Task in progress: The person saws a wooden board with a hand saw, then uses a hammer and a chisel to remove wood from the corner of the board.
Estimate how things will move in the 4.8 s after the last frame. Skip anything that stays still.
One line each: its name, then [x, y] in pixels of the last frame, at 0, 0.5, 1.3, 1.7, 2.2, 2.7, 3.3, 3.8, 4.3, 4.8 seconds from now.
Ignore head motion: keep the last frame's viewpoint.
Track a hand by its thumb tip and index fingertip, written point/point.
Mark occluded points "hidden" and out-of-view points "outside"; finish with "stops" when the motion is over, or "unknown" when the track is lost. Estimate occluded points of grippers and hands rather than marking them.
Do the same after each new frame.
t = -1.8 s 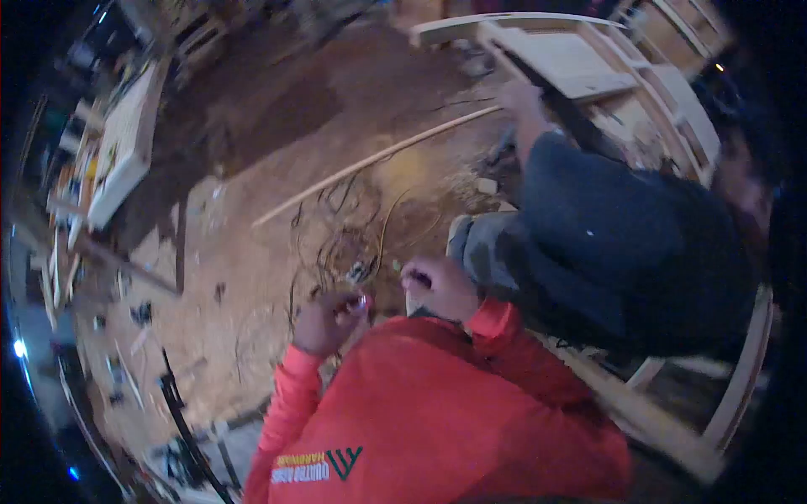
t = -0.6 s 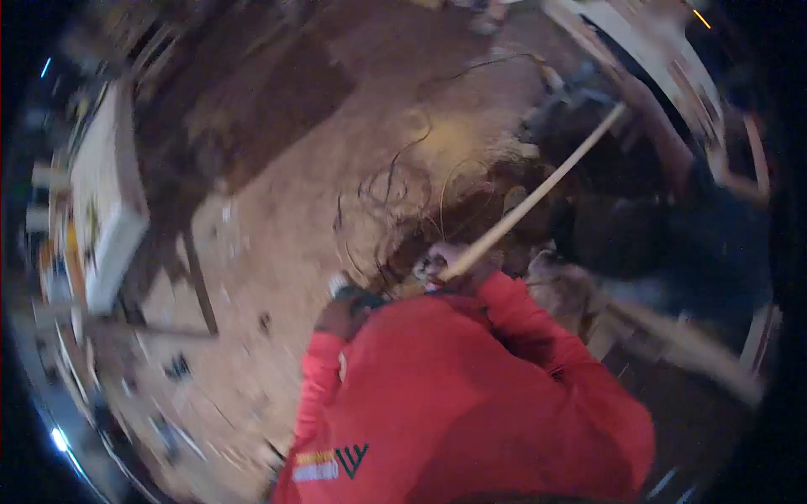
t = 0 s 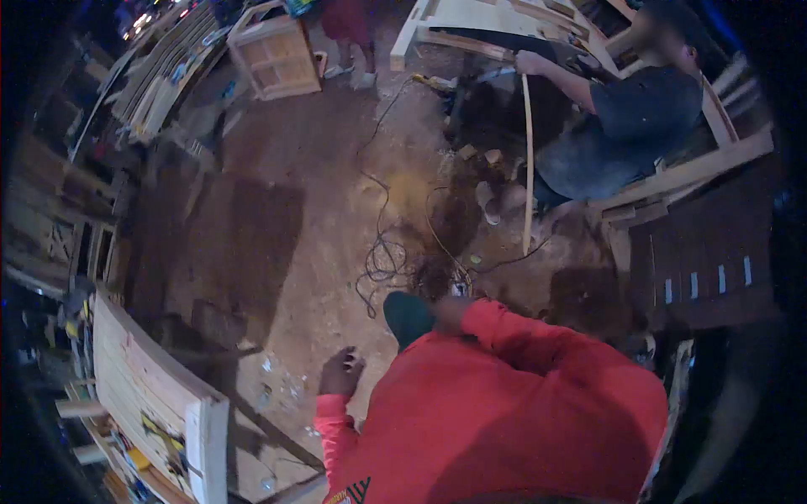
hand saw with dark blade and wooden handle: [555, 53] [555, 53] [555, 53] [555, 53] [555, 53] [555, 53] [555, 53] [535, 43] [499, 20] [391, 17]
left hand: [363, 363]/[352, 349] [300, 288]/[294, 277] [287, 134]/[295, 125] [343, 56]/[348, 52] outside [451, 14]/[463, 1] [475, 30]/[485, 17] [478, 54]/[485, 42] [451, 27]/[451, 26] [358, 15]/[367, 17]
right hand: [437, 327]/[434, 316] [370, 272]/[368, 264] [325, 168]/[332, 166] [383, 127]/[390, 130] [366, 127]/[378, 136] [373, 106]/[381, 119] [375, 134]/[382, 145] [371, 149]/[381, 157] [381, 148]/[390, 154] [431, 43]/[448, 24]

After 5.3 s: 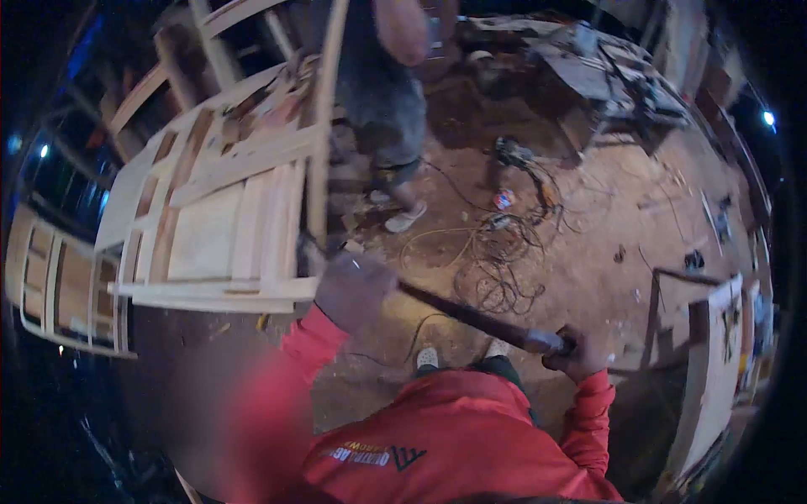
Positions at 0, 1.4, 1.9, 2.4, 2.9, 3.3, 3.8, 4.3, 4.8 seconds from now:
hand saw with dark blade and wooden handle: [473, 318] [731, 334] [704, 374] [713, 380] [728, 354] [725, 356] [700, 350] [697, 334] [690, 332]
left hand: [387, 285]/[388, 278] [575, 243]/[572, 243] [712, 299]/[715, 294] [722, 335]/[725, 327] [725, 336]/[728, 336] [706, 305]/[711, 302] [707, 304]/[702, 305] [715, 311]/[707, 312] [707, 307]/[697, 306]
right hand: [547, 358]/[556, 344] [703, 358]/[707, 366] [678, 369]/[677, 386] [706, 353]/[704, 375] [718, 339]/[720, 358] [711, 349]/[713, 368] [687, 357]/[684, 370] [688, 341]/[691, 353] [687, 336]/[692, 348]

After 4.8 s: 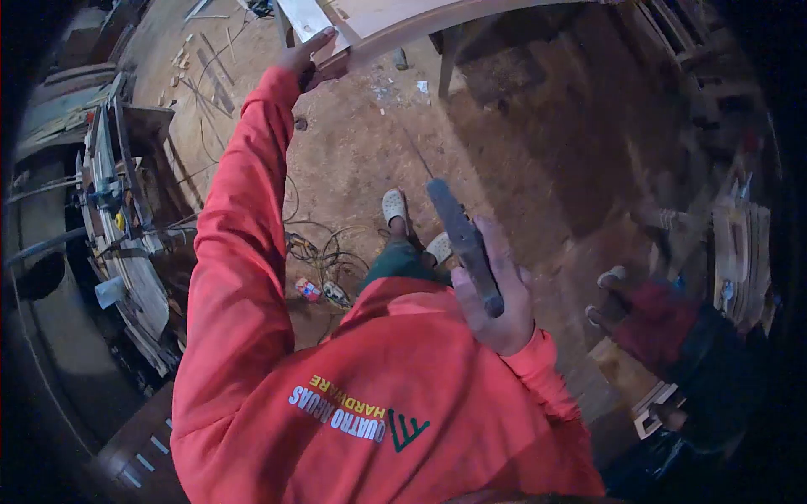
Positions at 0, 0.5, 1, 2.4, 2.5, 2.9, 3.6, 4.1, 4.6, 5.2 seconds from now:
hand saw with dark blade and wooden handle: [421, 161] [419, 163] [410, 137] [392, 108] [361, 51] [399, 118] [348, 23] [353, 37] [383, 102] [364, 78]
left hand: [325, 32]/[329, 51] [327, 28]/[327, 54] [329, 29]/[328, 52] [332, 45]/[327, 40] [327, 55]/[323, 42] [336, 33]/[325, 55] [315, 50]/[312, 43] [322, 42]/[317, 53] [334, 35]/[329, 54] [332, 30]/[323, 54]
right hand: [460, 277]/[480, 218] [458, 284]/[479, 223] [449, 253]/[468, 195] [432, 217]/[452, 164] [397, 157]/[411, 107] [438, 241]/[460, 183] [370, 116]/[388, 76] [379, 134]/[397, 88] [416, 206]/[435, 150] [398, 164]/[409, 118]

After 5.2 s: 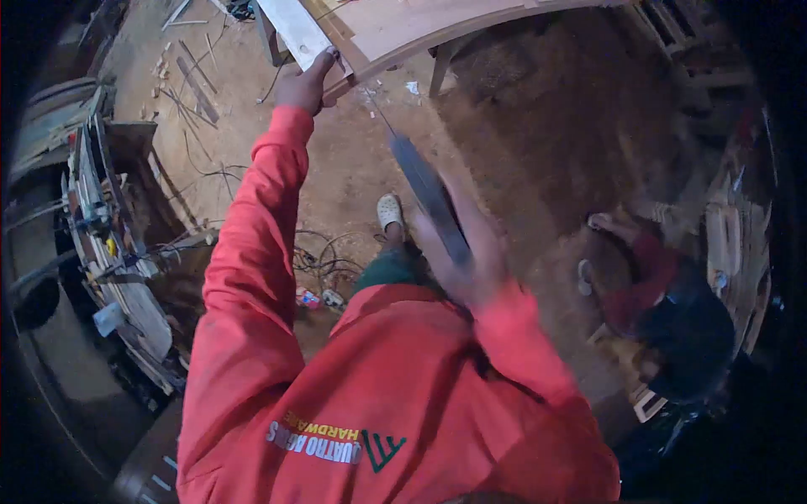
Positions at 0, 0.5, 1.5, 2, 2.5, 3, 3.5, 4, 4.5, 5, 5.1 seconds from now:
hand saw with dark blade and wooden handle: [385, 123] [434, 210] [407, 166] [348, 66] [343, 61] [417, 167] [450, 238] [434, 211] [374, 119] [333, 59] [322, 46]
left hand: [332, 49]/[321, 73] [314, 46]/[316, 69] [312, 44]/[306, 74] [309, 46]/[304, 78] [309, 47]/[312, 79] [312, 44]/[308, 77] [315, 49]/[317, 85] [316, 47]/[311, 76] [314, 47]/[314, 70] [315, 46]/[322, 84] [314, 45]/[321, 79]
right hand: [427, 222]/[437, 171] [480, 326]/[492, 286] [451, 268]/[465, 219] [386, 163]/[393, 123] [390, 168]/[397, 132] [452, 264]/[463, 218] [483, 350]/[500, 311] [469, 315]/[488, 275] [416, 220]/[427, 171] [386, 166]/[400, 121] [370, 141]/[385, 97]

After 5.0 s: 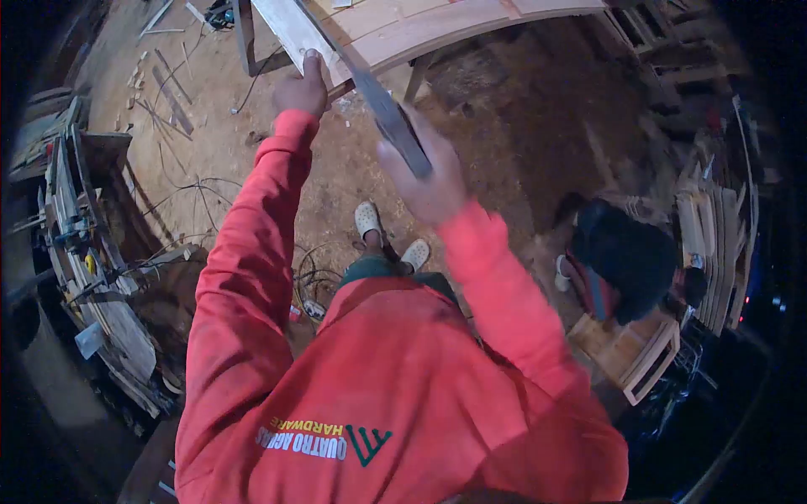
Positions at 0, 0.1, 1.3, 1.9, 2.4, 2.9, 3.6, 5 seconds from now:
hand saw with dark blade and wooden handle: [343, 59] [335, 46] outside [366, 55] [378, 93] [434, 183] [450, 97] [239, 105]
left hand: [313, 49]/[315, 88] [311, 49]/[312, 84] [310, 6]/outside [311, 2]/outside [339, 68]/[306, 49] [326, 57]/[316, 50] [330, 64]/[308, 54] [342, 44]/[351, 40]
right hand: [393, 160]/[403, 119] [379, 137]/[390, 97] [411, 47]/[434, 38] [341, 139]/[380, 116] [418, 185]/[430, 147] [475, 289]/[492, 243] [476, 220]/[494, 176] [171, 159]/[207, 164]

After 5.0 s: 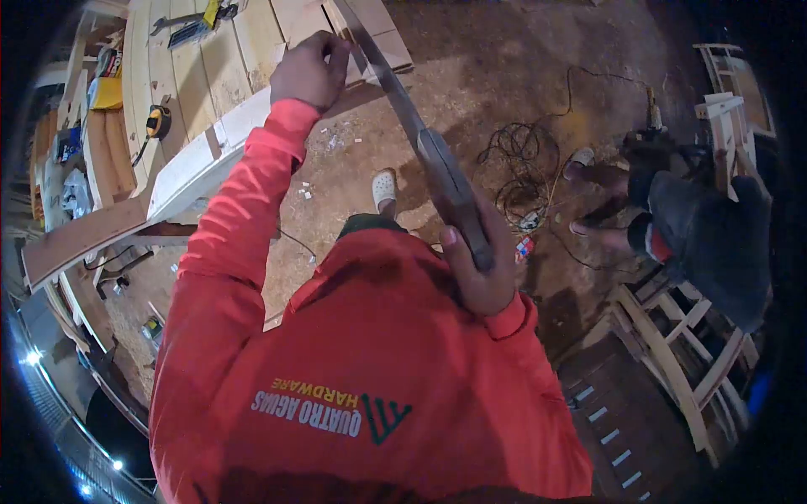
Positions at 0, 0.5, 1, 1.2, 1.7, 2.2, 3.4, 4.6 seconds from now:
hand saw with dark blade and wooden handle: [412, 126] [430, 195] [425, 166] [437, 213] [430, 182] [410, 132] [373, 62] [395, 116]
left hand: [347, 43]/[335, 45] [347, 40]/[328, 40] [345, 39]/[328, 39] [350, 39]/[329, 41] [349, 38]/[332, 39] [348, 40]/[333, 41] [344, 42]/[337, 43] [320, 112]/[288, 66]
right hand: [446, 233]/[468, 181] [454, 295]/[475, 249] [452, 270]/[468, 224] [461, 313]/[477, 269] [448, 270]/[465, 225] [424, 215]/[436, 174] [390, 141]/[404, 98] [410, 203]/[419, 168]

